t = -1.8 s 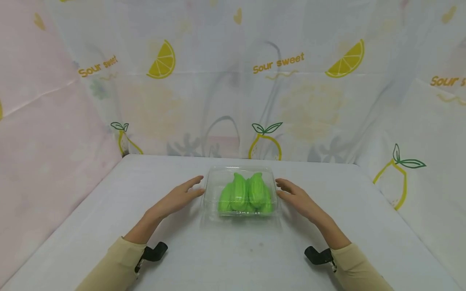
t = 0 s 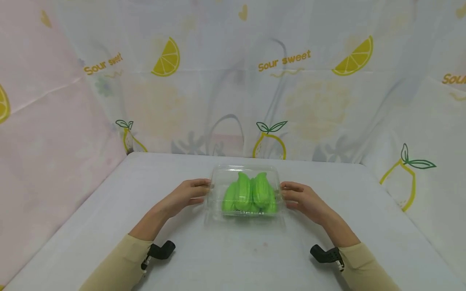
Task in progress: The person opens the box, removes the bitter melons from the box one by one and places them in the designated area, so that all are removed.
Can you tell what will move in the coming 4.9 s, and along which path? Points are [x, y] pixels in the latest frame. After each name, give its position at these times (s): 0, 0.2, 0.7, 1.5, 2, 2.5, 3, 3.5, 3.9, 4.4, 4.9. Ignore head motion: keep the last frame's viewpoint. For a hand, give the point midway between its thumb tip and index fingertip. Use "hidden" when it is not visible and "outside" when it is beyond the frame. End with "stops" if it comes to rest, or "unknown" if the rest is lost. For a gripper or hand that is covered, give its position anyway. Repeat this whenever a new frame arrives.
left hand: [205, 186] [205, 189] [206, 193] stops
right hand: [277, 191] [278, 192] [278, 197] [275, 198] [274, 198] [274, 200] [275, 201] [275, 205] stops

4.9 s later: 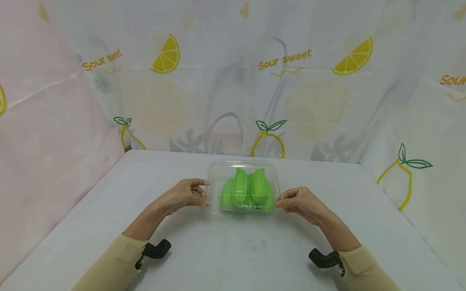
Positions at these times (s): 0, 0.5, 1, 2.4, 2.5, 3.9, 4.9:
right hand: [274, 205] [273, 205] [273, 205] [275, 204] [276, 205] [277, 193] [278, 192]

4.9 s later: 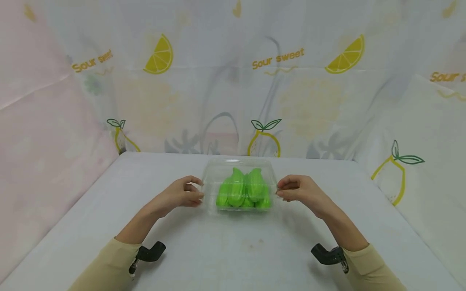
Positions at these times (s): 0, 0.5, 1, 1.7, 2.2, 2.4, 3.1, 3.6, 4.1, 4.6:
left hand: [198, 190] [199, 186] [201, 186] [200, 189] [200, 190] [199, 192] [198, 196] [198, 198] stops
right hand: [274, 191] [275, 190] [277, 179] [278, 162] [276, 156] [275, 157] [272, 161] [270, 163] stops

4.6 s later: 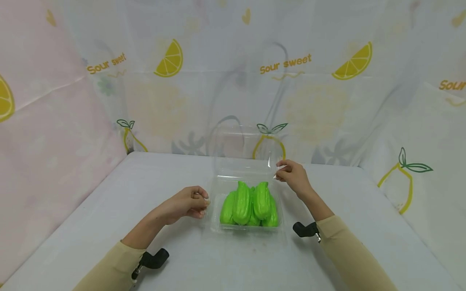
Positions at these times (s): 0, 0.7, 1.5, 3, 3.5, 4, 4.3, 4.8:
right hand: [274, 169] [273, 171] [273, 175] [274, 177] [277, 173] [273, 174] [271, 176] [261, 186]

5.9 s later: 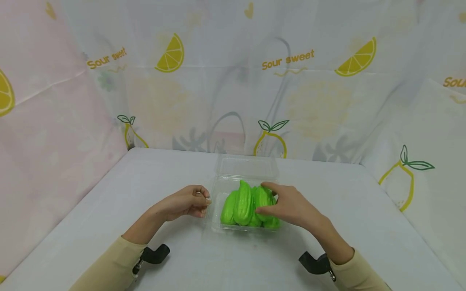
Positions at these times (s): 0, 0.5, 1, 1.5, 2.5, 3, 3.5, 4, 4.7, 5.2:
green bitter melon: [264, 201] [267, 196] [274, 183] [279, 174] [289, 177] stops
right hand: [255, 198] [259, 194] [267, 183] [274, 172] [285, 174] [283, 178] [283, 177] [285, 172] [265, 174] [250, 183]

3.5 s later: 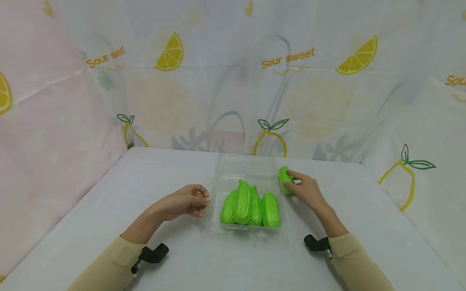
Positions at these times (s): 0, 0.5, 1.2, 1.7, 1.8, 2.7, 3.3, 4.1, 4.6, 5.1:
right hand: [283, 177] [285, 171] [265, 173] [249, 183] [245, 187] [234, 203] [237, 204] [242, 199] [228, 208] [231, 209]

